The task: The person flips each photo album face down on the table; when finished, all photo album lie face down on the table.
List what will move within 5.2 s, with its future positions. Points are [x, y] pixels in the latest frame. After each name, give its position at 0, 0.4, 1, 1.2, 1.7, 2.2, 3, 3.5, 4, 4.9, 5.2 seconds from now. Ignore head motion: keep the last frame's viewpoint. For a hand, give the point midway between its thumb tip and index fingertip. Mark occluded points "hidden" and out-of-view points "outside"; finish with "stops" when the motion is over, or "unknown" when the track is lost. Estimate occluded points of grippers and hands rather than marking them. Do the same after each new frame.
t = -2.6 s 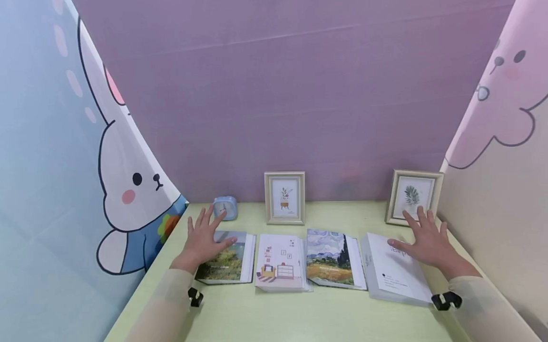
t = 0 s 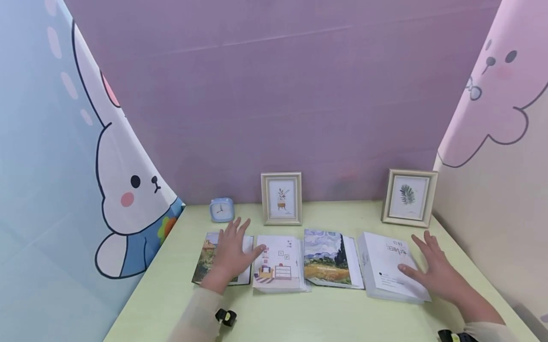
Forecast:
left hand: [255, 232] [274, 237] [302, 243] [311, 245] [328, 251] [343, 259] [361, 268] [370, 277] [372, 280] [375, 274] [371, 270]
right hand: [406, 252] [405, 258] [402, 262] [401, 263] [402, 262] [403, 268] [398, 274] [397, 275] [396, 275] [395, 270] [394, 269]

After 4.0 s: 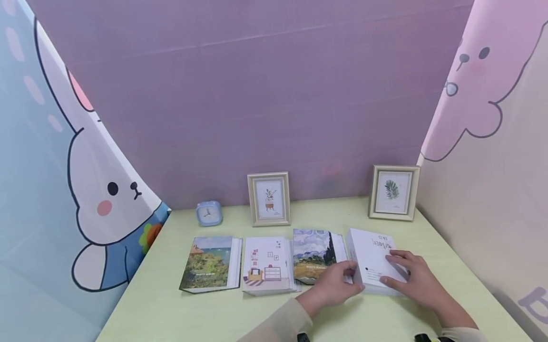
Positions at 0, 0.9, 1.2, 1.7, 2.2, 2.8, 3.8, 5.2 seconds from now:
white photo album: [377, 259] [376, 256] [375, 255] [371, 253] [367, 252] [366, 251] [371, 251] [378, 252]
left hand: [361, 276] [363, 270] [359, 266] [356, 261] [354, 258] [355, 255] [363, 259] [374, 284]
right hand: [383, 269] [382, 265] [382, 264] [379, 263] [378, 261] [378, 258] [384, 255] [399, 251]

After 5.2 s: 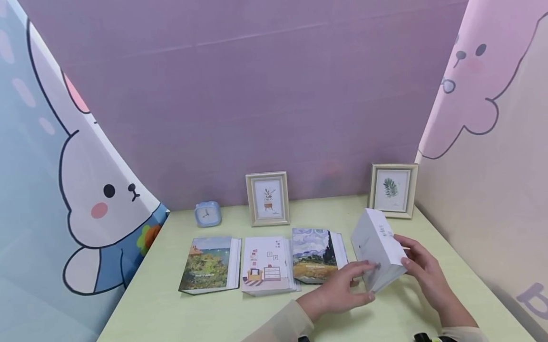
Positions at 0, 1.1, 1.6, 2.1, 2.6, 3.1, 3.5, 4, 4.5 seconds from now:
left hand: [374, 282] [375, 289] [376, 292] [377, 293] [378, 293] [377, 293] [372, 290] [352, 275] [327, 255]
right hand: [399, 249] [404, 249] [405, 254] [407, 256] [407, 258] [406, 256] [405, 253] [396, 250] [378, 245]

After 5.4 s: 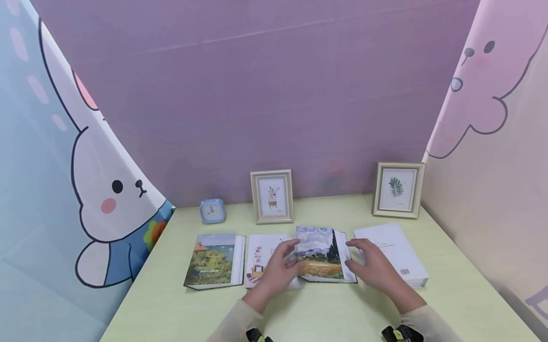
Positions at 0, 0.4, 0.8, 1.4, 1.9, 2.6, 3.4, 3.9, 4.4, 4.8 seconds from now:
right hand: [345, 253] [333, 257] [325, 264] [324, 266] [326, 265] [325, 264] [323, 263] [321, 262] stops

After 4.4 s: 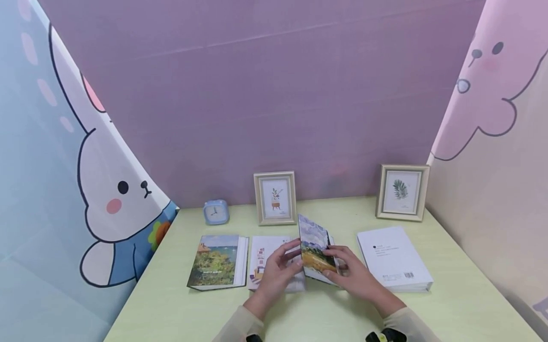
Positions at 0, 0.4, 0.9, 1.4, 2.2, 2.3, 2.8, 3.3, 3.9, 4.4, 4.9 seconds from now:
photo album with wheat field and cypress cover: [319, 251] [319, 251] [317, 252] [316, 252] [320, 253] [321, 253] [323, 253] [327, 252] [332, 252] [335, 253] [336, 254]
left hand: [299, 253] [301, 254] [302, 256] [304, 256] [312, 264] [312, 264] [314, 265] [318, 266] [323, 265] [326, 265] [328, 268]
right hand: [321, 263] [321, 262] [321, 261] [321, 259] [326, 254] [327, 254] [331, 251] [337, 247] [343, 245] [348, 242] [352, 240]

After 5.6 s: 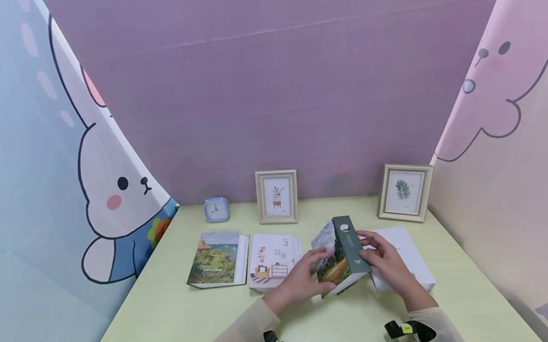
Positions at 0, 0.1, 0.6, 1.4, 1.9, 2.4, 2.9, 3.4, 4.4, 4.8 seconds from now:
left hand: [333, 269] [333, 269] [334, 271] [333, 279] [330, 280] [330, 281] [329, 280] [326, 275] [290, 255] [272, 252]
right hand: [357, 242] [357, 243] [359, 245] [360, 253] [358, 259] [357, 263] [356, 266] [355, 265] [327, 254] [317, 255]

